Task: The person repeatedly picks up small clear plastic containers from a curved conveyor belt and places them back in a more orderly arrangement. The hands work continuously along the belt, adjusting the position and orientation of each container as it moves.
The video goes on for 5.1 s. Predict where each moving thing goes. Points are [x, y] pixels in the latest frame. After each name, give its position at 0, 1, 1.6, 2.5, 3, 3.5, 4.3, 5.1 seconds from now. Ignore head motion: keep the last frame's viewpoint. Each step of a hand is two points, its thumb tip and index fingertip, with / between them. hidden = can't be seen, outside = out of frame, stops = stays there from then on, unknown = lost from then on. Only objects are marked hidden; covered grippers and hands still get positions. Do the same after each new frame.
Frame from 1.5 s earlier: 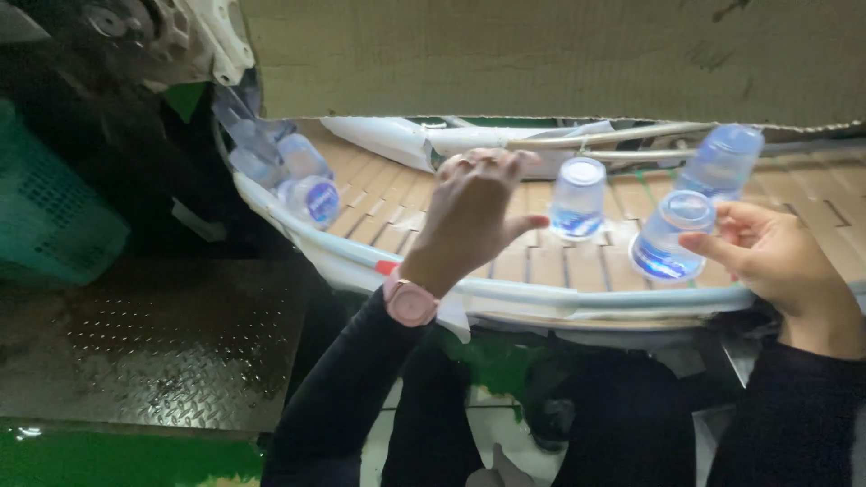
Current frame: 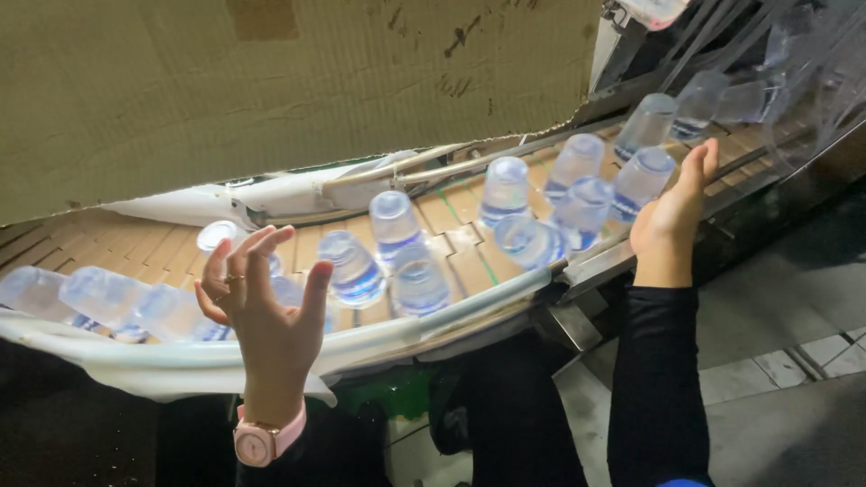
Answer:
clear plastic water cup: hidden [417, 257] [376, 224] hidden hidden hidden hidden hidden
left hand: [328, 265]/[291, 240] [424, 275]/[416, 240] [323, 291]/[295, 248] [239, 286]/[204, 279] [350, 283]/[329, 215] [331, 318]/[313, 274] [369, 306]/[365, 286] [432, 321]/[387, 266]
right hand: [706, 147]/[716, 141] [613, 171]/[612, 143] [512, 219]/[534, 195] [511, 214]/[507, 180] [596, 180]/[599, 177] [585, 193]/[520, 240] [658, 171]/[661, 144] [527, 206]/[548, 163]

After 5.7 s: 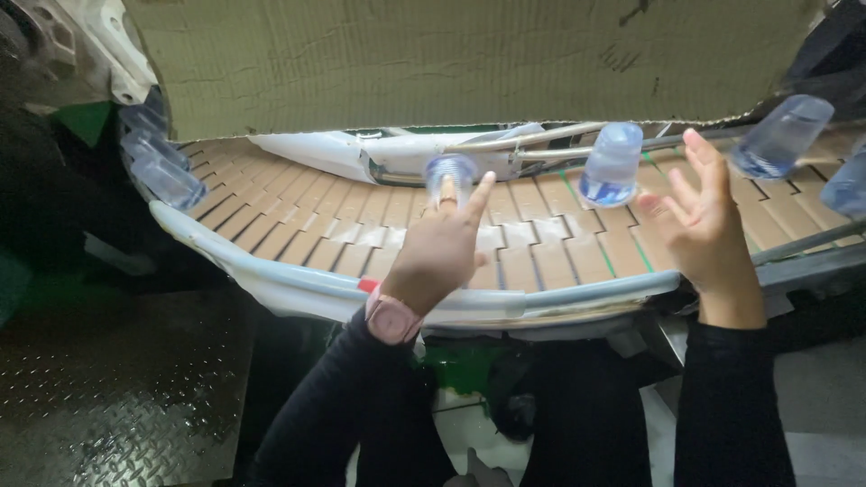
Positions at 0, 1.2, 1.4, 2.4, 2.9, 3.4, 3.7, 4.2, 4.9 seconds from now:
clear plastic water cup: hidden hidden hidden hidden [681, 229] [621, 239] [713, 194] [755, 116] hidden
clear plastic water cup: hidden hidden hidden hidden [546, 231] [488, 217] [460, 184] [568, 147] hidden
left hand: [487, 261]/[489, 174] [589, 210]/[623, 117] [620, 217]/[627, 110] [478, 292]/[477, 253] [483, 276]/[455, 234] [485, 260]/[481, 186] [453, 191]/[462, 177] [476, 249]/[489, 172] [492, 211]/[538, 134]
right hand: [646, 197]/[690, 138] [737, 194]/[688, 208] [803, 157]/[764, 185] [859, 177]/[842, 158] [788, 167]/[802, 151] [602, 278]/[613, 201] [692, 198]/[738, 170] [662, 171]/[671, 156] [617, 206]/[620, 163]

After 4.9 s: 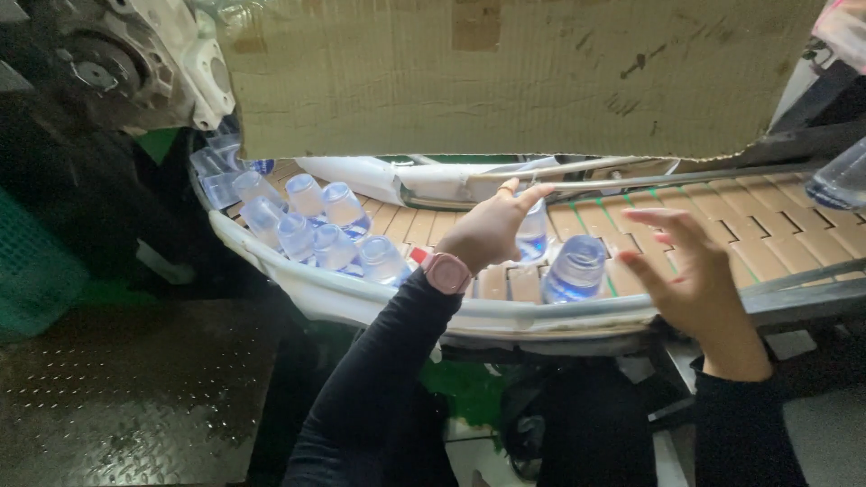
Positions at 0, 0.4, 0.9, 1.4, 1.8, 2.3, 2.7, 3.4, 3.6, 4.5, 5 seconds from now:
clear plastic water cup: hidden hidden hidden [507, 285] [507, 285] [712, 253] [719, 190] hidden hidden hidden hidden
left hand: [508, 253]/[552, 186] [513, 270]/[503, 191] [473, 300]/[462, 253] [523, 351]/[524, 333] [517, 356]/[505, 320] [486, 321]/[480, 296] [496, 295]/[480, 261] [484, 302]/[480, 275] [490, 308]/[489, 297] [485, 306]/[479, 311] [489, 300]/[483, 305]
right hand: [624, 256]/[628, 217] [615, 278]/[604, 221] [773, 225]/[797, 169] outside outside [671, 266]/[693, 231] [668, 265]/[695, 222] [821, 200]/outside [780, 179]/[803, 160] outside outside

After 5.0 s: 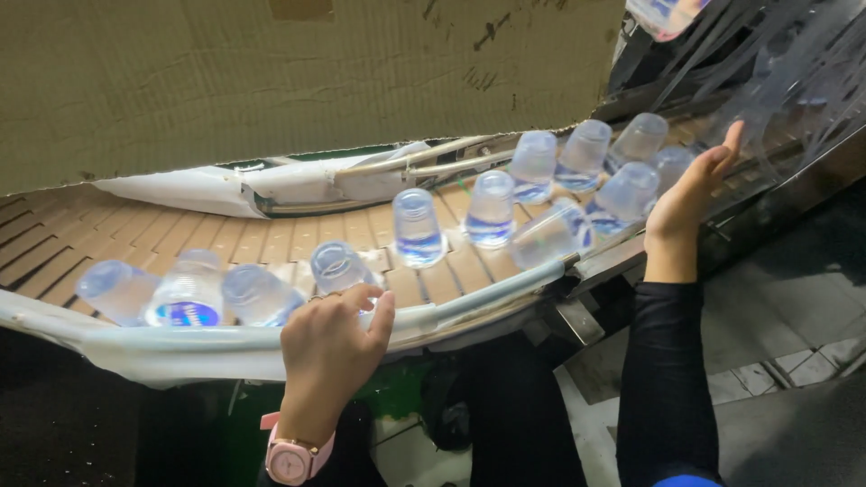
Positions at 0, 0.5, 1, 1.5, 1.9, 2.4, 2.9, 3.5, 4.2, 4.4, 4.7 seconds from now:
clear plastic water cup: [187, 291] [187, 291] [187, 291] [490, 201] [538, 169] [614, 131] hidden hidden hidden hidden hidden
clear plastic water cup: [119, 294] [119, 294] [119, 294] [427, 255] [443, 194] [546, 143] [546, 143] hidden hidden hidden hidden
clear plastic water cup: hidden hidden hidden hidden hidden hidden hidden hidden [429, 249] [429, 249] [546, 215]
left hand: [386, 300]/[381, 306] [395, 299]/[375, 282] [395, 297]/[391, 271] [421, 289]/[434, 196] [441, 215]/[412, 167] [281, 305]/[279, 251] [415, 233]/[406, 142] [396, 295]/[391, 218] [393, 301]/[393, 280] [430, 304]/[430, 280] [423, 279]/[381, 254]
right hand: [728, 154]/[743, 126] [659, 173]/[652, 147] [613, 160]/[569, 135] [471, 210]/[494, 173] [536, 180]/[554, 149] [550, 176]/[557, 155] [572, 163]/[571, 103] [714, 117]/[665, 103] [687, 152]/[681, 135] [689, 159]/[680, 130] [576, 141]/[579, 119]

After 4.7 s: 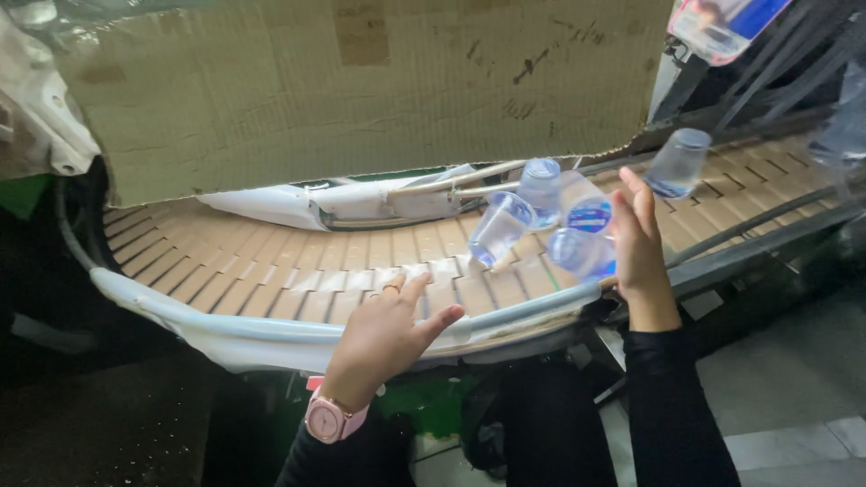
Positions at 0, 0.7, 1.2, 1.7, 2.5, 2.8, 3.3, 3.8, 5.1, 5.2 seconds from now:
clear plastic water cup: [501, 227] [531, 216] [496, 198] [496, 198] hidden hidden hidden hidden hidden hidden
clear plastic water cup: [582, 253] [591, 209] [578, 226] [590, 225] hidden hidden hidden hidden hidden hidden
left hand: [462, 306]/[428, 279] [504, 225]/[541, 194] [452, 282]/[408, 197] [360, 251]/[380, 215] [387, 311]/[375, 268] [396, 296]/[401, 283] [434, 298]/[415, 263] [438, 296]/[412, 262] [323, 313]/[313, 268] [273, 292]/[228, 252]
right hand: [616, 183]/[623, 159] [552, 233]/[581, 174] [599, 208]/[600, 165] [568, 214]/[604, 201] [668, 167]/[667, 164] [688, 173]/[716, 161] [673, 195]/[687, 174] [608, 183]/[602, 171] [576, 201]/[568, 175] [575, 202]/[576, 176]

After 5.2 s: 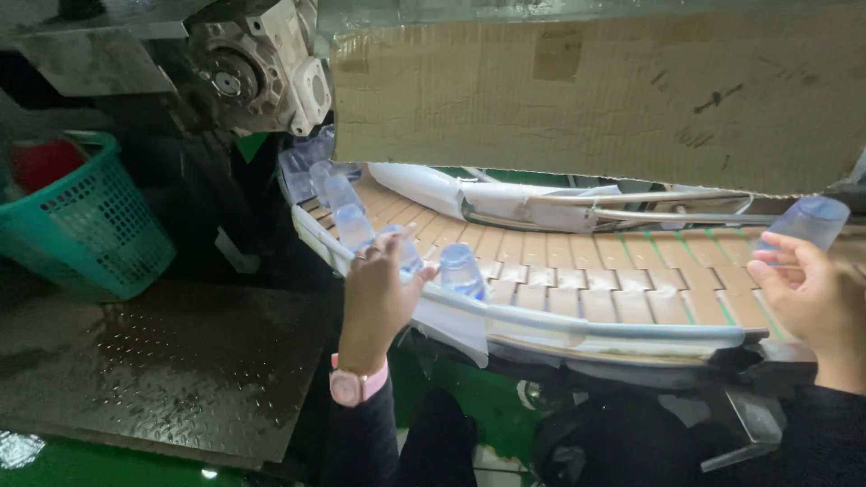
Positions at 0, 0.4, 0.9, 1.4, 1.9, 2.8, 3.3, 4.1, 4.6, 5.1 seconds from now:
clear plastic water cup: hidden hidden hidden hidden hidden [578, 303] [663, 306] outside hidden hidden
left hand: [435, 271]/[410, 229] [600, 317]/[593, 220] [534, 316]/[523, 261] [535, 316]/[528, 263] [579, 325]/[574, 329] [614, 347]/[567, 280] [684, 321]/[657, 297] [550, 270]/[576, 235] [575, 281]/[562, 225] [543, 290]/[539, 243]
right hand: [756, 266]/[765, 237] [721, 304]/[689, 286] [728, 257]/[759, 213] outside outside [715, 296]/[731, 252] [684, 310]/[669, 273] [785, 249]/[797, 236] [796, 263]/[720, 279] outside

